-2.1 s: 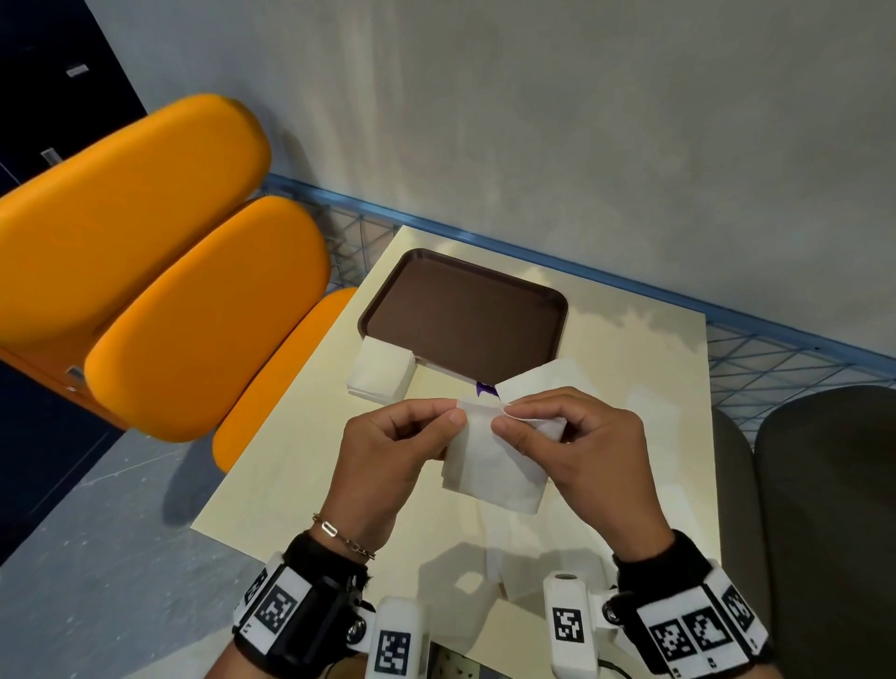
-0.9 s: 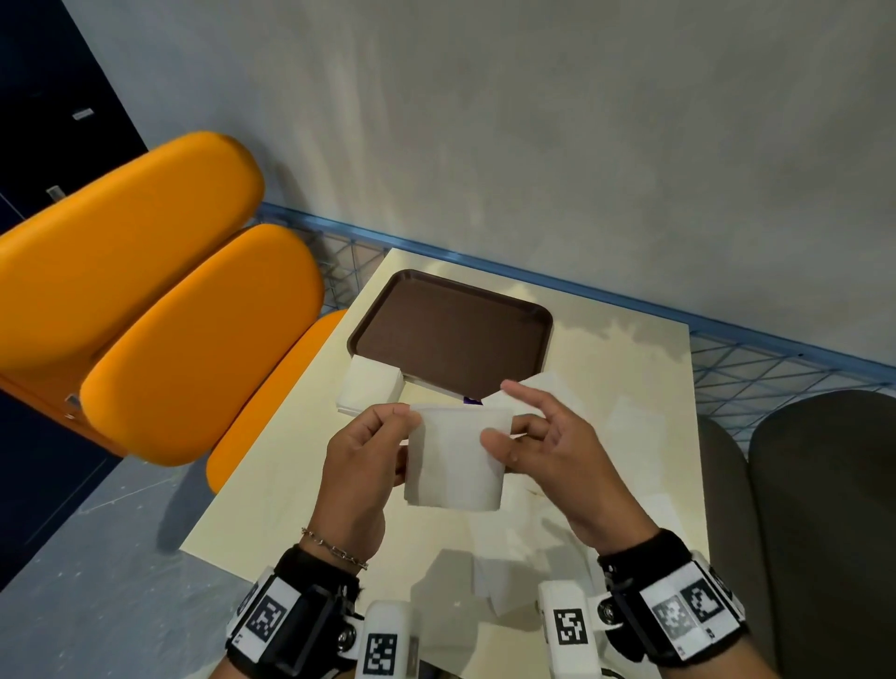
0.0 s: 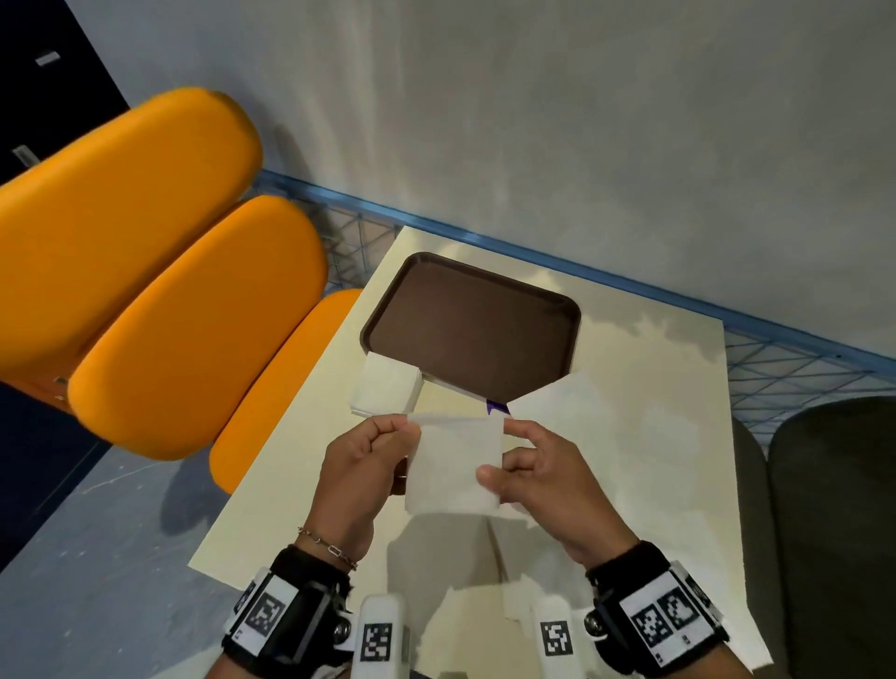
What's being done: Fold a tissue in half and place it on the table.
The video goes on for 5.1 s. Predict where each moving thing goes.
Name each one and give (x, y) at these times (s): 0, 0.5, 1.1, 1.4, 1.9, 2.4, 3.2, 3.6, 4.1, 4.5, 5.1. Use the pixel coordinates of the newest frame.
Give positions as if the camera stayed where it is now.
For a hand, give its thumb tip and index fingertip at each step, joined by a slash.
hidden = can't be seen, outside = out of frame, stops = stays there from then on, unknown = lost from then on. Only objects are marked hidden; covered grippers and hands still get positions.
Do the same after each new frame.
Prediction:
white paper tissue: (454, 465) (394, 436) (392, 431) (387, 397) (384, 387) stops
white paper tissue: hidden hidden hidden hidden hidden hidden (513, 541) (524, 556) (523, 497) (540, 484) (556, 513)
left hand: (411, 431)/(421, 433) (356, 411)/(367, 412) (351, 384)/(375, 409) (364, 389)/(362, 390) (356, 393)/(356, 384) (355, 388)/(358, 379) (400, 423)/(396, 418) (463, 511)/(469, 502) (509, 499)/(489, 515) (523, 467)/(528, 466) (493, 451)/(504, 457)
right hand: (480, 469)/(492, 422) (439, 485)/(429, 402) (405, 413)/(428, 411) (399, 383)/(400, 373) (402, 369)/(400, 362) (407, 371)/(407, 366) (507, 522)/(502, 475) (515, 503)/(511, 489) (521, 468)/(531, 458) (561, 491)/(551, 458) (594, 492)/(585, 477)

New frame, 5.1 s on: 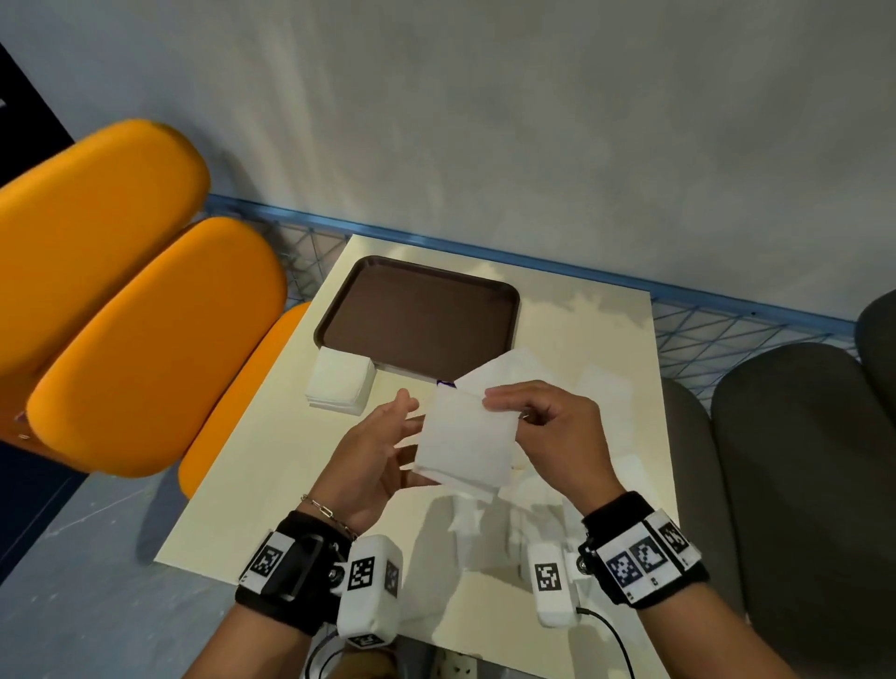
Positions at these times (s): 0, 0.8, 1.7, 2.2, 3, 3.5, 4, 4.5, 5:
white paper tissue: (466, 440) (452, 437) (448, 417) (453, 405) (466, 423) (454, 427) (433, 429) (416, 419) (391, 423)
left hand: (413, 397)/(429, 407) (421, 414)/(437, 402) (407, 403)/(406, 385) (405, 379)/(399, 352) (417, 392)/(424, 375) (410, 392)/(421, 387) (387, 386)/(395, 380) (372, 380)/(382, 378) (347, 386)/(355, 385)
right hand: (506, 425)/(490, 408) (484, 518)/(453, 375) (460, 393)/(462, 383) (470, 372)/(471, 364) (480, 381)/(481, 382) (471, 394)/(476, 390) (479, 380)/(484, 350) (444, 402)/(466, 353) (417, 455)/(421, 416)

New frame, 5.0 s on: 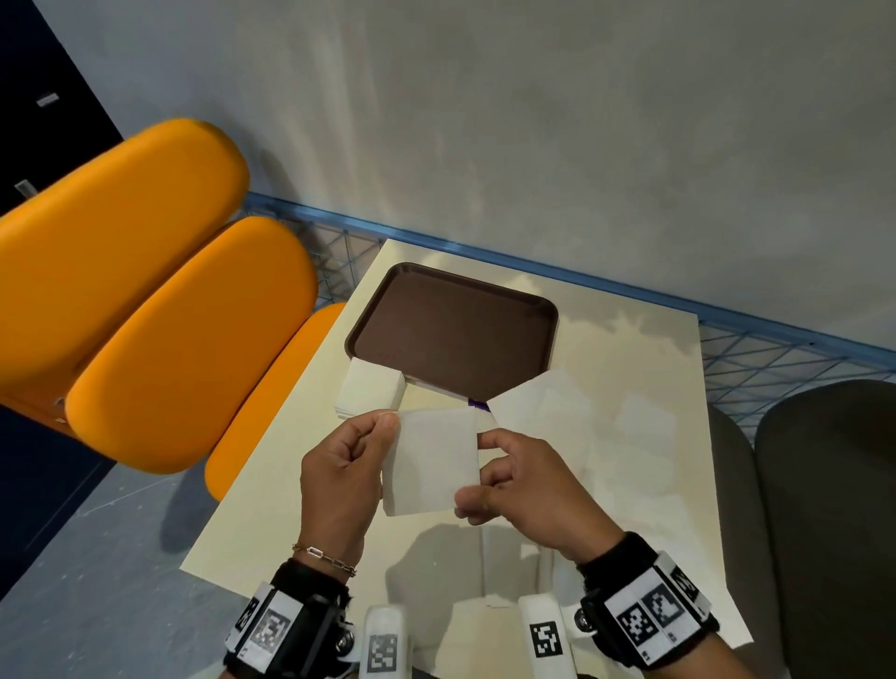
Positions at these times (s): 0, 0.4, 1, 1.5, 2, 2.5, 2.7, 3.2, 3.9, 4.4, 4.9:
white paper tissue: (431, 461) (414, 460) (359, 409) (367, 391) stops
white paper tissue: (511, 566) (511, 566) (511, 566) (511, 566) (511, 566) (511, 566) (511, 566) (500, 517) (477, 518) (479, 524) (466, 526)
left hand: (386, 418)/(394, 416) (395, 435)/(414, 435) (341, 405)/(337, 422) (340, 396)/(342, 395) (345, 393)/(341, 393) (350, 394)/(336, 395) (395, 439)/(387, 436) (483, 517)/(469, 513) (461, 504)/(457, 508) (450, 504)/(444, 514) (456, 489)/(468, 511)
right hand: (457, 499)/(462, 452) (422, 466)/(411, 392) (375, 404)/(384, 400) (390, 382)/(391, 377) (396, 379)/(398, 376) (437, 413)/(443, 399) (500, 521)/(492, 476) (485, 526)/(524, 469) (492, 512)/(508, 496) (489, 509)/(495, 489) (493, 501)/(488, 476)

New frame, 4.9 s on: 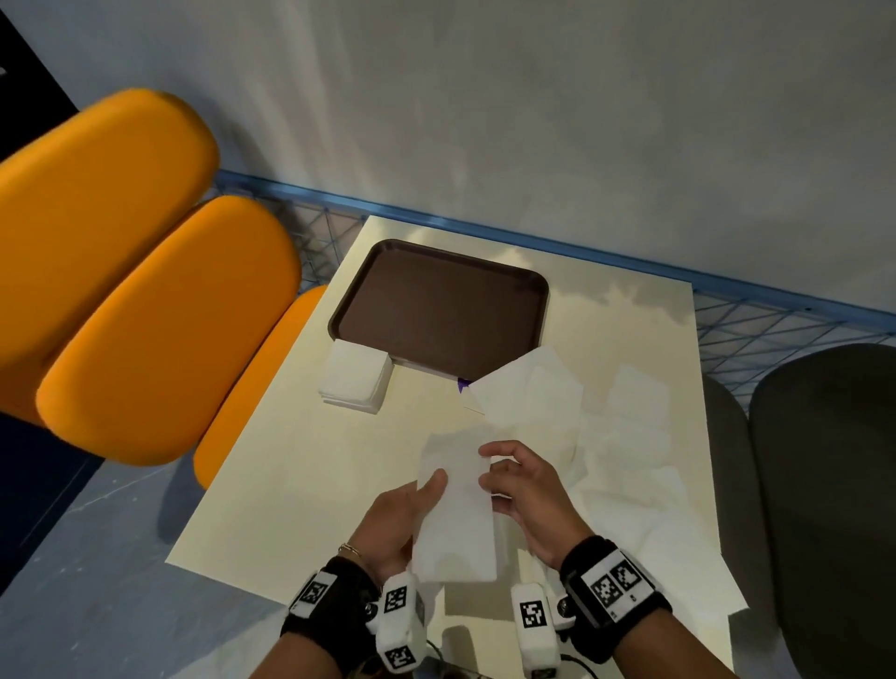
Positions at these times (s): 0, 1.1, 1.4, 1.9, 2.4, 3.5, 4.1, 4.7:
white paper tissue: (456, 507) (480, 499) (476, 471) (481, 497) (491, 485) (503, 475) (509, 468) (513, 475)
left hand: (444, 471)/(458, 492) (428, 480)/(441, 478) (431, 438)/(440, 436) (451, 465)/(454, 455) (438, 447)/(434, 412) (448, 434)/(448, 410) (453, 430)/(465, 418) (446, 428)/(481, 452)
right hand: (483, 481)/(478, 456) (519, 480)/(498, 472) (527, 456)/(506, 443) (538, 498)/(519, 409) (499, 446)/(504, 444) (511, 428)/(512, 420) (508, 422)/(510, 403) (512, 421)/(507, 409)

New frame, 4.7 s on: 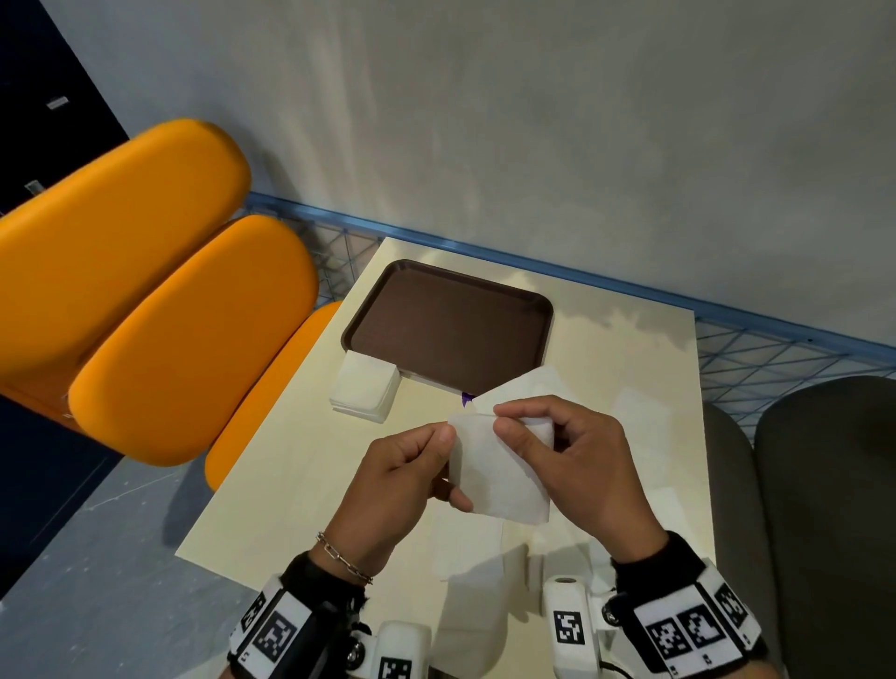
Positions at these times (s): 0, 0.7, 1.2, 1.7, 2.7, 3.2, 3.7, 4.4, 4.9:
white paper tissue: (501, 468) (498, 476) (493, 476) (467, 474) (335, 419) (349, 417) (361, 384) stops
left hand: (445, 429)/(476, 453) (445, 431)/(476, 448) (438, 430)/(469, 445) (416, 431)/(442, 445) (297, 388)/(312, 409) (358, 412)/(369, 425) (337, 377)/(336, 385) (340, 383)/(330, 385) (378, 453)/(386, 455)
right hand: (506, 425)/(501, 413) (496, 436)/(497, 420) (537, 420)/(536, 399) (494, 463)/(506, 414) (364, 449)/(369, 427) (359, 393)/(366, 393) (378, 370)/(376, 362) (386, 365)/(391, 359) (463, 497)/(459, 451)

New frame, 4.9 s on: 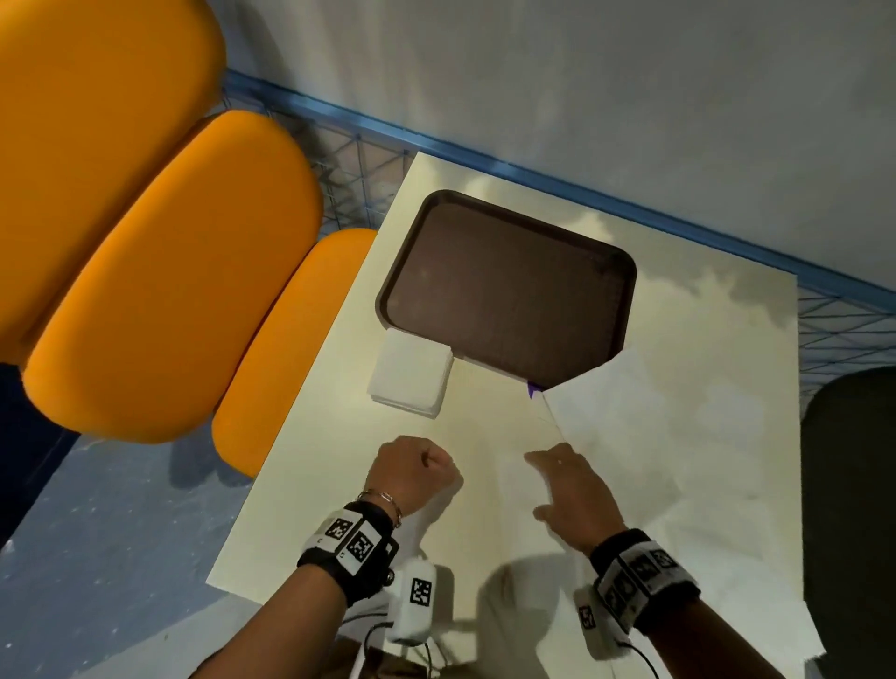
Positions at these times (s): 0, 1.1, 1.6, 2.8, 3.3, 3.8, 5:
white paper tissue: (539, 525) (542, 497) (603, 531) (631, 568) (640, 668) (650, 646) (666, 635)
left hand: (441, 466)/(451, 470) (527, 506)/(525, 512) (610, 537)/(599, 520) (623, 627)/(631, 622) outside outside outside/(677, 625)
right hand: (535, 510)/(528, 452) (590, 496)/(596, 484) (668, 569)/(647, 529) (754, 638)/(775, 611) outside outside outside

